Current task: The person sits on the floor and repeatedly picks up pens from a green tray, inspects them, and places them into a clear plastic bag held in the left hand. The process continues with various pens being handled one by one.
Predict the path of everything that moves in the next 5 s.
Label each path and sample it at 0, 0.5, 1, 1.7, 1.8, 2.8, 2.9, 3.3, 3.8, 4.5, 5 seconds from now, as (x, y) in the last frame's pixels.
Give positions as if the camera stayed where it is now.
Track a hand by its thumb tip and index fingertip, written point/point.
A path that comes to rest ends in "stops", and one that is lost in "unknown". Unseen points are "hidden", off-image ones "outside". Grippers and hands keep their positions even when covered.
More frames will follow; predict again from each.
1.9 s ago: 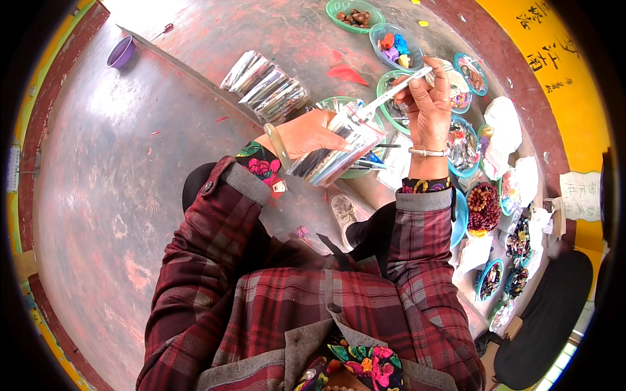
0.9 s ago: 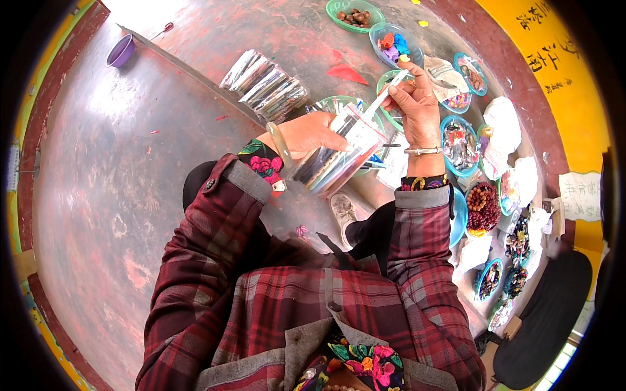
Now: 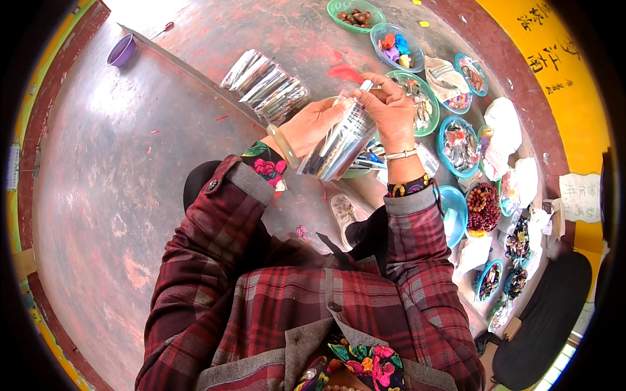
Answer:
clear plastic zip bag of pens: (338, 140) (339, 137) (338, 134) (338, 138) (338, 135) (336, 99) stops
left hand: (345, 103)/(357, 109) (345, 102)/(358, 102) (344, 102)/(356, 99) (336, 93)/(343, 92) (337, 93)/(343, 91) (332, 75)/(334, 76) (331, 73)/(333, 74) (323, 69)/(327, 70) (324, 68)/(329, 70) (323, 69)/(328, 69) (301, 58)/(312, 59)
right hand: (357, 91)/(361, 76) (362, 88)/(361, 79) (353, 93)/(358, 89) (351, 86)/(359, 92) (352, 84)/(360, 90) (355, 81)/(361, 84) (355, 81)/(363, 82) (362, 83)/(367, 85) (365, 89)/(366, 89) (347, 99)/(354, 70) (345, 123)/(336, 87)

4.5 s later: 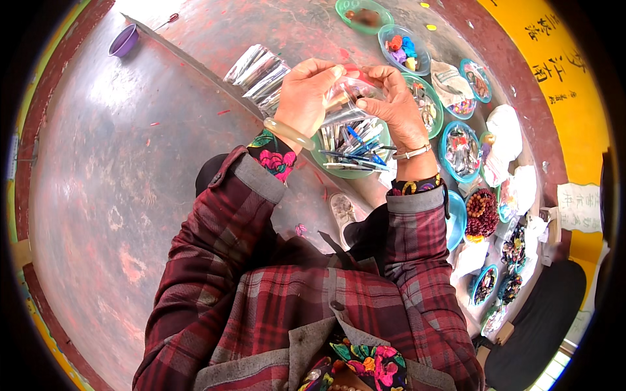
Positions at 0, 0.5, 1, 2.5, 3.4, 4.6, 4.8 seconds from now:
clear plastic zip bag of pens: (344, 100) (345, 103) (354, 101) (287, 62) (355, 131) (349, 123) (350, 123)
pair of blue pens: (362, 143) hidden hidden (357, 119) (446, 97) (447, 98) (443, 96)
left hand: (335, 69)/(340, 69) (314, 56)/(325, 57) (354, 95)/(364, 80) (285, 58)/(286, 42) (350, 137)/(363, 117) (346, 128)/(358, 109) (346, 128)/(358, 108)
right hand: (359, 101)/(366, 72) (355, 125)/(347, 88) (362, 106)/(363, 87) (358, 136)/(357, 138) (470, 91)/(485, 77) (430, 83)/(428, 76) (429, 87)/(435, 81)

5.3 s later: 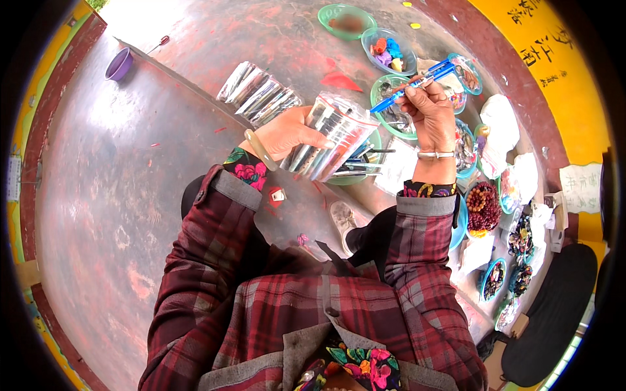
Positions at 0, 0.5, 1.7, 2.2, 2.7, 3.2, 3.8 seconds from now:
clear plastic zip bag of pens: (332, 137) (328, 137) (329, 123) stops
pair of blue pens: (414, 85) (394, 96) (377, 94) (370, 106) (362, 119) (357, 122) (353, 114)
left hand: (330, 142)/(342, 123) (329, 139)/(342, 122) (332, 127)/(336, 111) (334, 131)/(343, 113) (333, 129)/(343, 112) (334, 129)/(340, 111) (326, 116)/(334, 104)
right hand: (410, 89)/(411, 82) (390, 104)/(389, 91) (363, 97)/(375, 102) (393, 82)/(397, 71) (377, 88)/(384, 87) (373, 90)/(377, 95) (363, 108)/(366, 101)

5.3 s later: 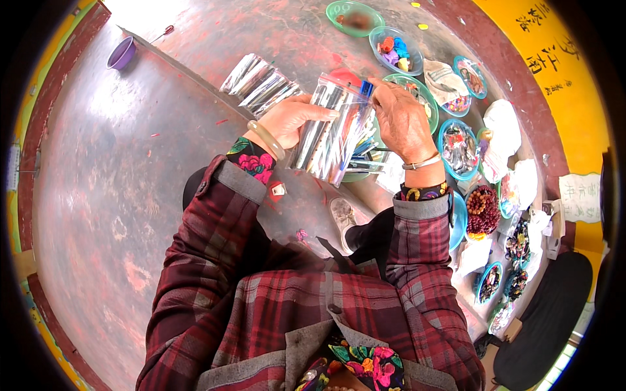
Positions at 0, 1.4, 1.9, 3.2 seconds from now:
clear plastic zip bag of pens: (332, 129) (332, 122) (333, 119) (304, 80)
pair of blue pens: (353, 123) (354, 127) (352, 130) (334, 75)
left hand: (332, 112)/(339, 107) (331, 105)/(338, 94) (333, 107)/(340, 94) (304, 73)/(312, 62)
right hand: (379, 104)/(379, 99) (377, 103)/(374, 82) (373, 98)/(375, 95) (380, 96)/(379, 94)

